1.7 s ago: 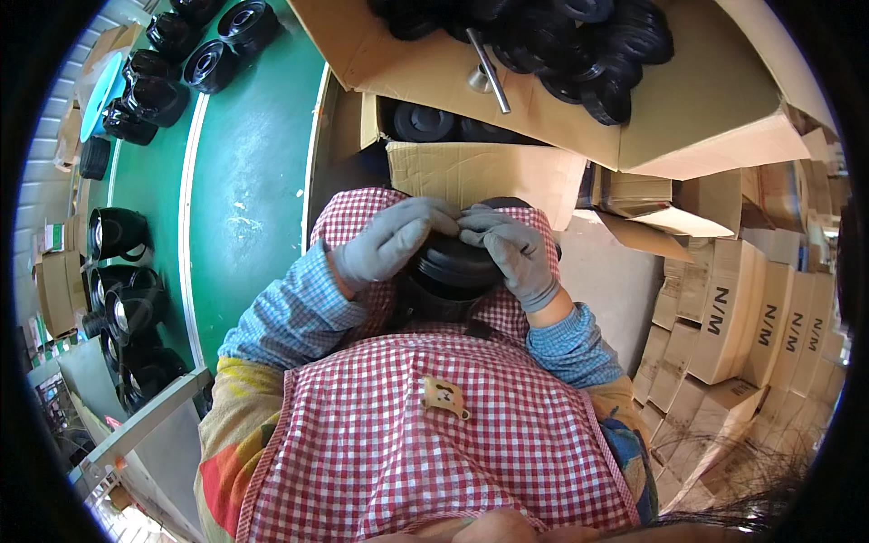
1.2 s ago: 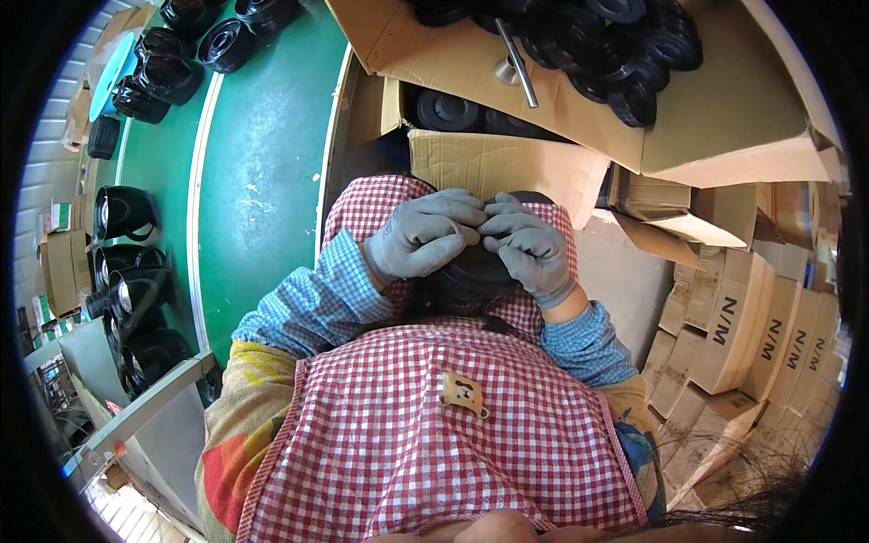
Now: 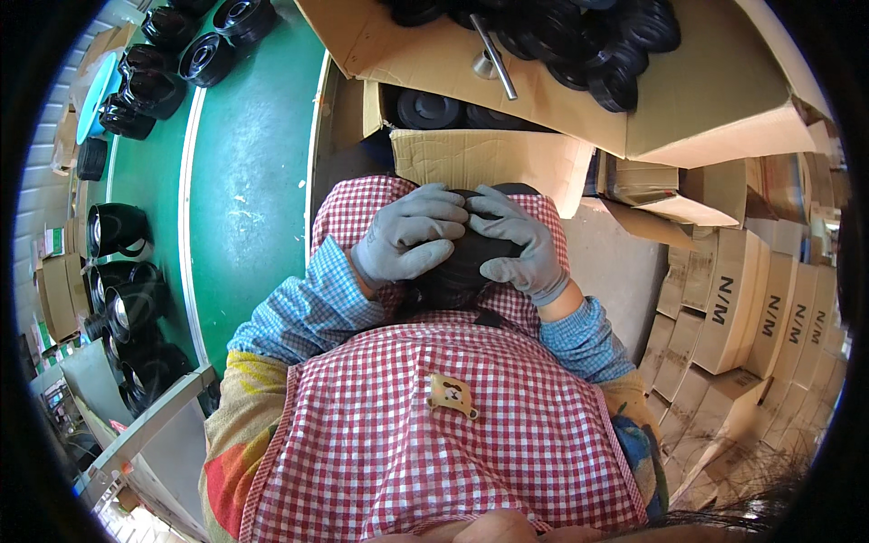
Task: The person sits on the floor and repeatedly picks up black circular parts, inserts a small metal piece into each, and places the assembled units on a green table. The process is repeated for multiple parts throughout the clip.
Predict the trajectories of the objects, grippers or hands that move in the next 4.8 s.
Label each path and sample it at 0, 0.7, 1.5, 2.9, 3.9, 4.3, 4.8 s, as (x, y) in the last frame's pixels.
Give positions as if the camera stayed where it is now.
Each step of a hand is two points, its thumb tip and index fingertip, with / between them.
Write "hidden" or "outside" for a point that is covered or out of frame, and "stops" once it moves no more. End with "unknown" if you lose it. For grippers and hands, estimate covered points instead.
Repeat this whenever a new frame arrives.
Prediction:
black thermos jug: (448, 285) (413, 243) (426, 278) (436, 292) (443, 301) (445, 281) (460, 272)
black round base cap: (464, 250) (449, 223) (449, 234) (453, 247) (455, 262) (456, 256) (460, 240)
metal T-handle wrench: (492, 58) (492, 58) (492, 58) (492, 58) (492, 58) (492, 58) (474, 133)
left hand: (446, 247)/(457, 237) (424, 227)/(419, 154) (430, 253)/(439, 180) (480, 217)/(503, 188) (470, 238)/(495, 221) (464, 186)/(467, 181) (406, 140)/(418, 78)
right hand: (477, 281)/(471, 228) (426, 282)/(432, 235) (449, 247)/(450, 212) (453, 283)/(412, 235) (479, 293)/(418, 259) (462, 209)/(433, 148) (519, 163)/(503, 141)

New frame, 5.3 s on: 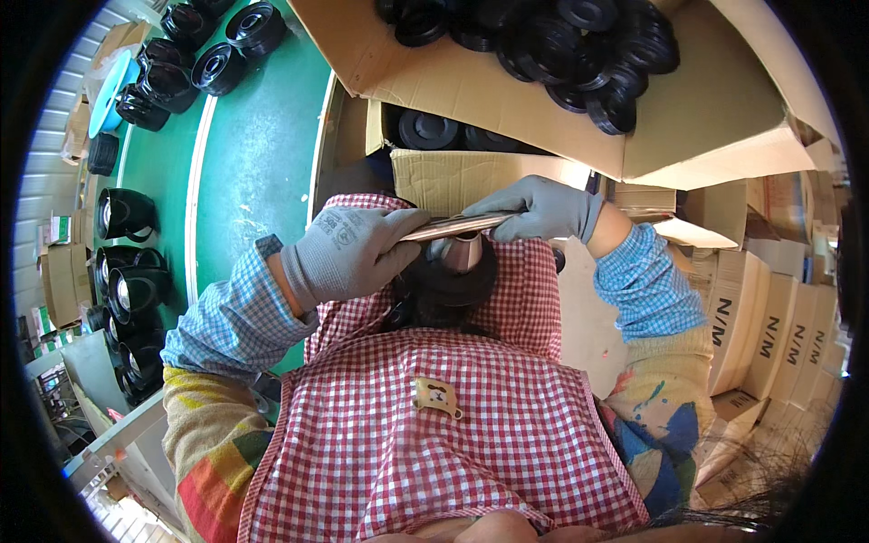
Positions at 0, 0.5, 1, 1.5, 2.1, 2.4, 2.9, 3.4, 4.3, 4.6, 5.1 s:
black thermos jug: (443, 296) (443, 296) (443, 296) (443, 296) (443, 296) (443, 296) (443, 296) (443, 296) (440, 275) (398, 267) (145, 142)
black round base cap: (451, 270) (452, 261) (457, 260) (455, 259) (459, 266) (458, 268) (444, 273) (441, 267) (455, 242) (486, 257) (172, 142)
metal T-handle wrench: (458, 233) (462, 246) (464, 242) (460, 245) (462, 248) (464, 249) (460, 256) (471, 246) (475, 73) stops
left hand: (416, 249)/(429, 214) (412, 286)/(407, 261) (450, 256)/(435, 242) (449, 262)/(421, 257) (446, 268)/(429, 247) (442, 266)/(431, 247) (426, 251)/(433, 236) (450, 225)/(462, 215) (404, 321)/(397, 302) (323, 265)/(360, 271) (148, 152)/(142, 156)
right hand: (497, 239)/(466, 217) (487, 262)/(472, 241) (475, 271)/(450, 235) (483, 258)/(448, 235) (472, 263)/(446, 238) (476, 269)/(437, 239) (462, 271)/(462, 252) (461, 267)/(468, 263) (441, 215)/(428, 192) (469, 250)/(427, 176) (415, 194)/(411, 176)

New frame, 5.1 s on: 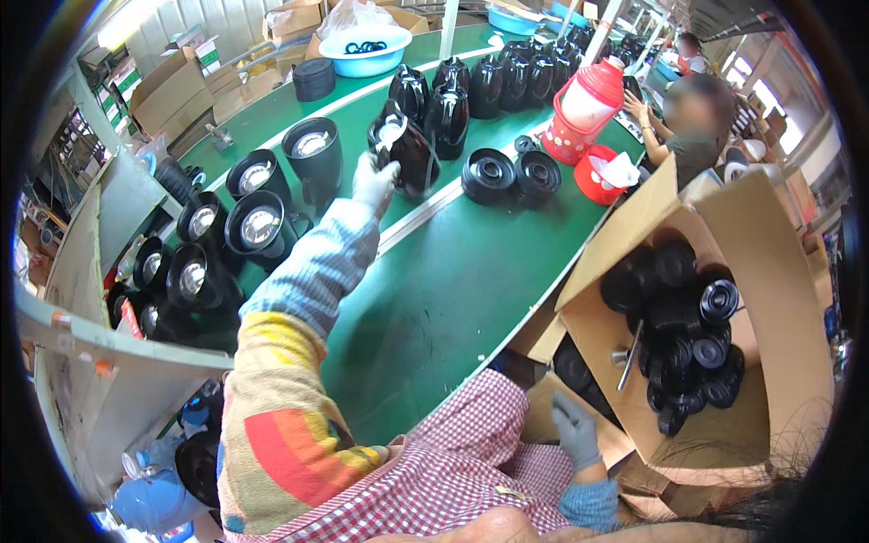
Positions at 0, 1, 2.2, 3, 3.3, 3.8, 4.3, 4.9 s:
black thermos jug: (405, 153) (393, 121) stops
black thermos jug: (315, 157) (364, 169) (547, 465) (557, 483) (541, 487) (539, 486) (560, 491) (555, 490)
black round base cap: hidden hidden (680, 407) (576, 466) (561, 472) (557, 471) (575, 475) (570, 474)
left hand: (396, 163)/(386, 156) (363, 193)/(364, 170) (519, 484)/(543, 469) (579, 435)/(578, 448) (570, 451)/(567, 459) (565, 459)/(565, 461) (568, 496)/(597, 448) (551, 493)/(587, 446)
right hand: (554, 414)/(555, 399) (571, 443)/(575, 429) (676, 386)/(688, 396) (583, 483)/(585, 458) (577, 472)/(567, 469) (568, 471)/(565, 471) (596, 463)/(587, 443) (572, 486)/(581, 456)

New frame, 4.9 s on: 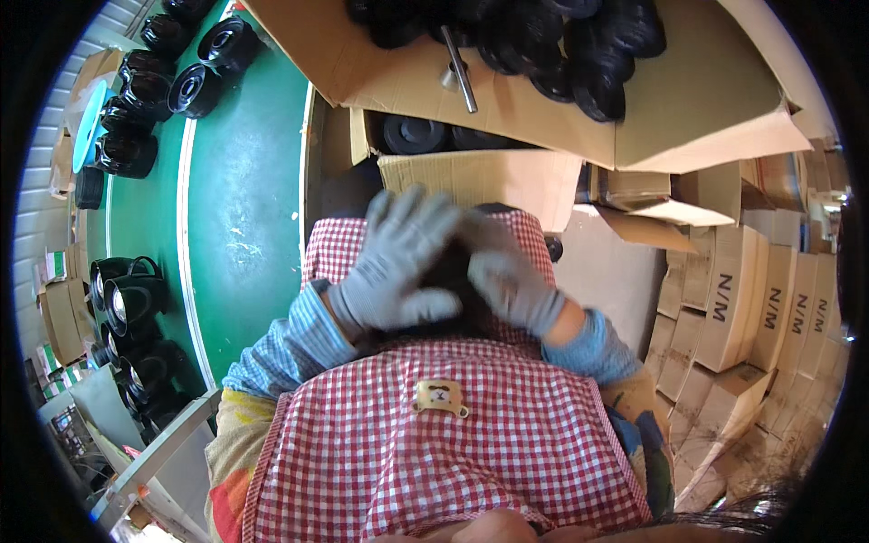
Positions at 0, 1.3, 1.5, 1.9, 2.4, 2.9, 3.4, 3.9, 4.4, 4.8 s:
black thermos jug: (448, 299) (422, 292) (436, 289) (439, 294) (439, 297) (442, 299) (438, 302) (443, 297) (382, 296) (146, 161)
black round base cap: (455, 265) (435, 251) (440, 254) (445, 260) (446, 262) (449, 263) (448, 274) (458, 275) (459, 326) (169, 154)
left hand: (454, 303)/(452, 212) (485, 205)/(486, 205) (469, 231)/(485, 220) (472, 236)/(485, 226) (474, 236)/(483, 230) (467, 230)/(474, 230) (468, 245)/(476, 240) (436, 191)/(440, 189) (303, 286)/(351, 281) (150, 181)/(150, 171)
right hand: (466, 280)/(454, 231) (407, 346)/(357, 282) (448, 299)/(410, 249) (467, 286)/(425, 237) (465, 293)/(417, 252) (475, 311)/(409, 280) (473, 323)/(420, 262) (451, 248)/(454, 176) (452, 355)/(400, 250) (445, 207)/(440, 182)

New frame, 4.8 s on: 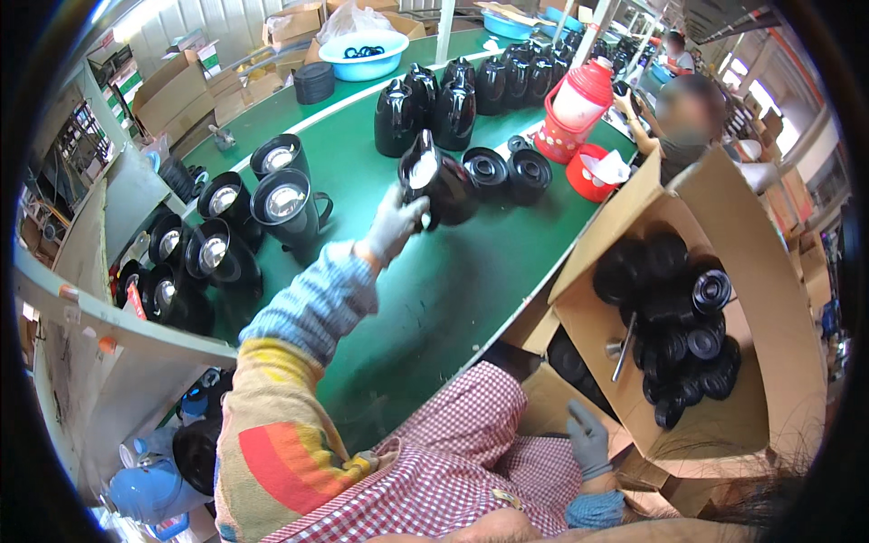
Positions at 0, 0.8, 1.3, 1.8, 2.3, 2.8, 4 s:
black thermos jug: (437, 182) (437, 137) stops
black thermos jug: (288, 210) (288, 210) (357, 235) (537, 476) (533, 467) (555, 466) (546, 468)
black round base cap: hidden hidden hidden (674, 414) (674, 414) (674, 410) (597, 441)
left hand: (426, 200)/(425, 188) (383, 193)/(364, 165) (349, 262)/(351, 243) (515, 445)/(526, 451) (508, 436)/(518, 443) (506, 472)/(541, 462) (558, 431)/(575, 418)
right hand: (567, 425)/(572, 408) (557, 437)/(561, 425) (573, 447)/(579, 431) (569, 455)/(584, 426) (593, 429)/(596, 415) (655, 415)/(661, 412) (618, 455)/(601, 438)

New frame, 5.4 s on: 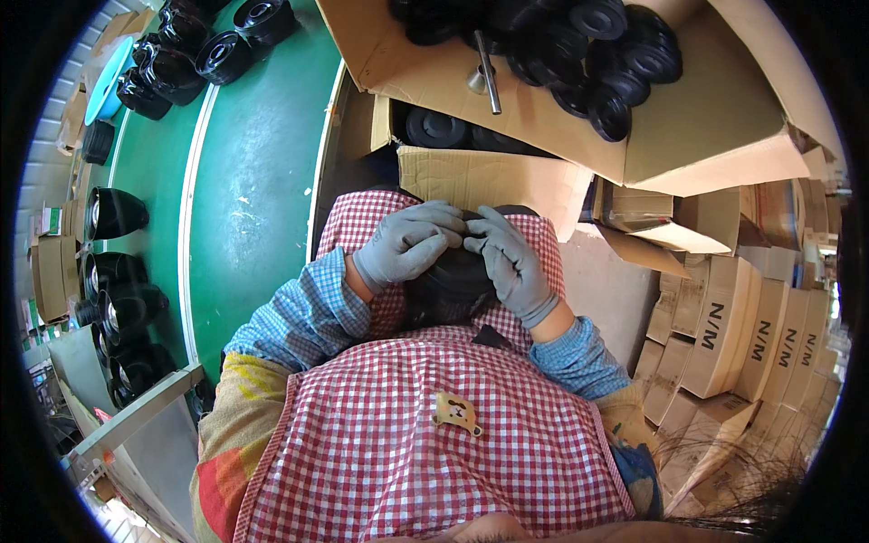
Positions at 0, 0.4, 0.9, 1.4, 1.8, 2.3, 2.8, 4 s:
black round base cap: (456, 261) (459, 258) (455, 254) (450, 254) (445, 250) (446, 249) (458, 245) (458, 243)
left hand: (441, 238)/(456, 242) (438, 252)/(451, 246) (433, 266)/(440, 239) (430, 252)/(441, 235) (425, 228)/(440, 215) (430, 252)/(439, 215) (465, 217)/(459, 205) (482, 224)/(488, 210)
right hand: (484, 249)/(473, 232) (476, 245)/(464, 231) (474, 227)/(458, 218) (470, 247)/(457, 222) (464, 245)/(466, 208) (457, 251)/(460, 200) (432, 317)/(398, 238) (430, 309)/(398, 251)

